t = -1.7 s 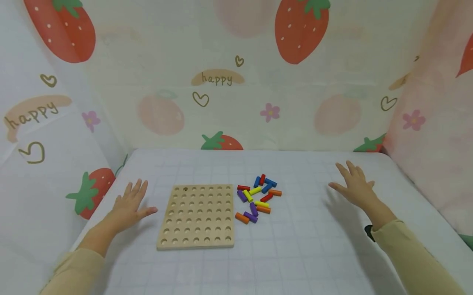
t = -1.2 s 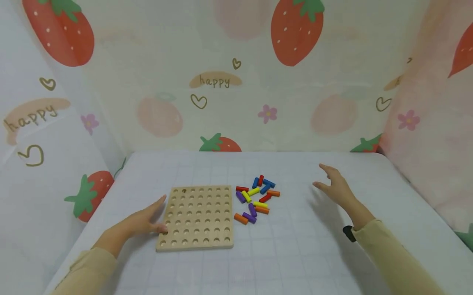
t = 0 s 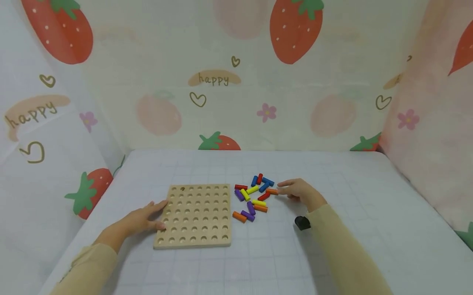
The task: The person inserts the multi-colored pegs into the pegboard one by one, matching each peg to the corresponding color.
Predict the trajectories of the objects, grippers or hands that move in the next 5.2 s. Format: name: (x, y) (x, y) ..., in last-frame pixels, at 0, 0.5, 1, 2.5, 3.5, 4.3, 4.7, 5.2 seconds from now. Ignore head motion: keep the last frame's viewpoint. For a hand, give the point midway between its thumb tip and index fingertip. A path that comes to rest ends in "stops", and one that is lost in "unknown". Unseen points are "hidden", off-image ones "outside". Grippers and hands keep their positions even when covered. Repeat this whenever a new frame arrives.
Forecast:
orange peg: (272, 191) (272, 191) (273, 191) (259, 180) (237, 178) (222, 178) (213, 180) (211, 184)
right hand: (272, 186) (270, 188) (271, 189) (259, 176) (237, 172) (223, 172) (215, 174) (211, 177)

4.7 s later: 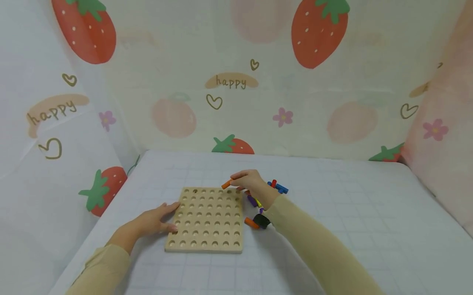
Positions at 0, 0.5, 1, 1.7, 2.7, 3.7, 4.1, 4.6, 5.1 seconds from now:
right hand: (228, 178) (224, 180) (221, 181) (219, 183) (258, 177) (272, 208) (274, 214) stops

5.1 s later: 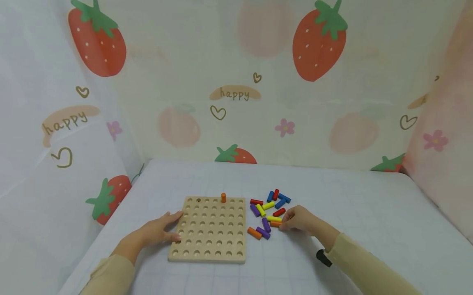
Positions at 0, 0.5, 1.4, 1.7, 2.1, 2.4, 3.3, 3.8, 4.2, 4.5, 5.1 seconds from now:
orange peg: (276, 225) (280, 217) (266, 201) (262, 197) (257, 194) (253, 192) (241, 192) (235, 194) stops
right hand: (275, 221) (277, 216) (264, 196) (260, 191) (256, 188) (252, 186) (240, 186) (234, 186) (233, 189) stops

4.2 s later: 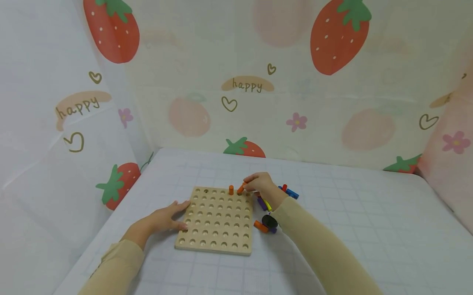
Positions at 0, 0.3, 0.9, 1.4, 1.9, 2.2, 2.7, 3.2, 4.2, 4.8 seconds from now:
orange peg: (261, 227) (261, 227) (261, 227) (261, 227) (261, 227) (261, 227) (261, 227) (260, 225) (259, 223) (262, 211)
right hand: (240, 182) (239, 183) (238, 183) (243, 183) (252, 194) (255, 201) (255, 214) (254, 219) (254, 220) (258, 210)

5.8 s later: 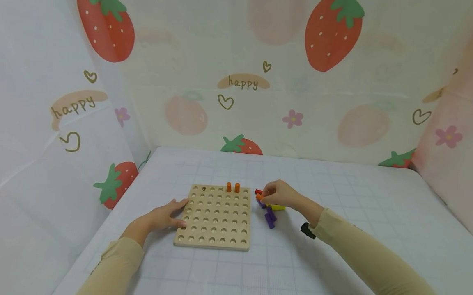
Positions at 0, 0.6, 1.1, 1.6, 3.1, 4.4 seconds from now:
orange peg: (261, 198) (258, 192) (255, 188) (250, 187) (246, 188) (246, 188)
right hand: (257, 196) (255, 189) (252, 184) (248, 182) (246, 181) (274, 199)

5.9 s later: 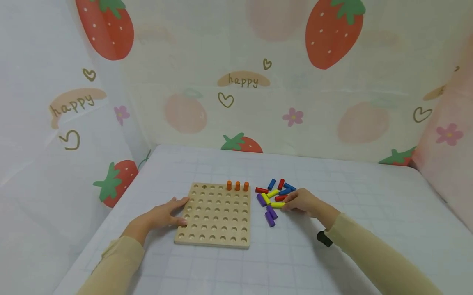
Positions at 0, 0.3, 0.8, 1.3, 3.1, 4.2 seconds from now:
yellow peg: (278, 205) (280, 201) (275, 192) (266, 188) (247, 192) (245, 193)
right hand: (277, 202) (278, 196) (273, 186) (266, 182) (245, 185) (256, 187)

